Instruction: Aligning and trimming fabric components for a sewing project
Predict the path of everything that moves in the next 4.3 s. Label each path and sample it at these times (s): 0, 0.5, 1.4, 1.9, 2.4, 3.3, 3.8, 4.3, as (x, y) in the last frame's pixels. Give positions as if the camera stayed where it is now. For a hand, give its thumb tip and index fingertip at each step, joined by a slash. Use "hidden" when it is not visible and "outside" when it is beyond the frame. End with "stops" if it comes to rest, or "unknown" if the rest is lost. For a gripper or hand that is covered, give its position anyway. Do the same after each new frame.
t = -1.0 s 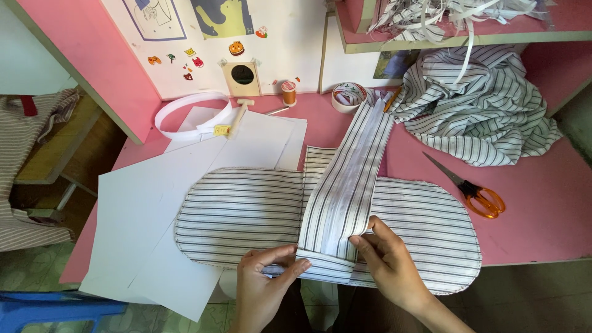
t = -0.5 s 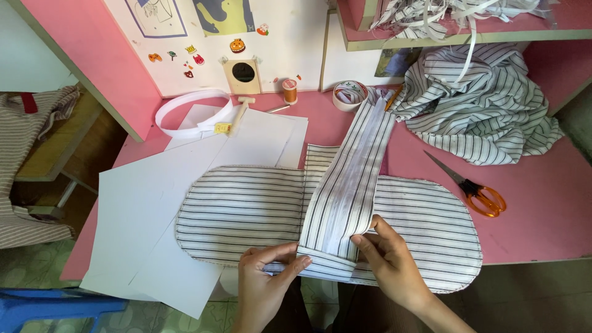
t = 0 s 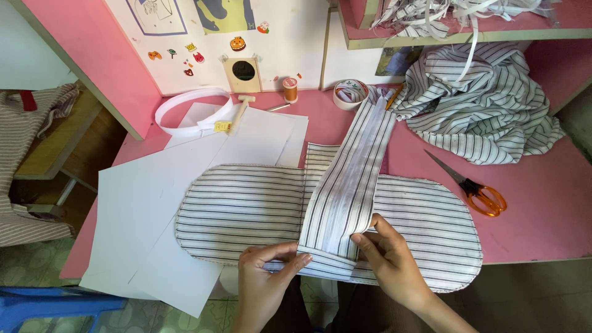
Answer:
left hand: (311, 258)/(301, 246) (310, 255)/(301, 248) (311, 255)/(304, 251) (312, 258)/(304, 238) (315, 255)/(305, 274) (320, 257)/(292, 275) (299, 240)/(279, 263) (305, 261)/(309, 263)
right hand: (354, 238)/(361, 243) (343, 266)/(341, 239) (355, 250)/(352, 263) (340, 265)/(334, 260) (338, 267)/(332, 256) (331, 264)/(329, 266) (356, 245)/(345, 254) (340, 256)/(344, 271)

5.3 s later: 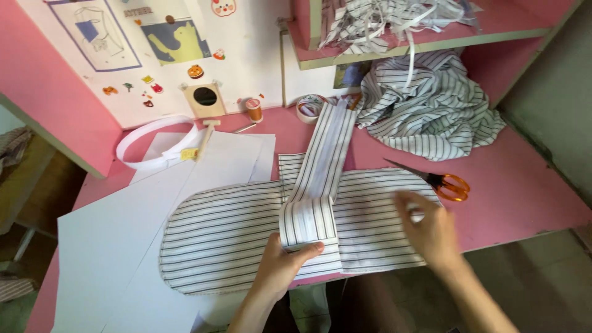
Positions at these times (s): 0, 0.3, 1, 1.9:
orange-handled scissors: (434, 179) (438, 175) (452, 186) (352, 285)
left hand: (323, 244)/(308, 240) (323, 241)/(302, 236) (321, 242)/(306, 232) (322, 244)/(317, 228)
right hand: (396, 203)/(393, 194) (457, 204)/(430, 179) (459, 195)/(461, 185) (343, 295)/(339, 280)

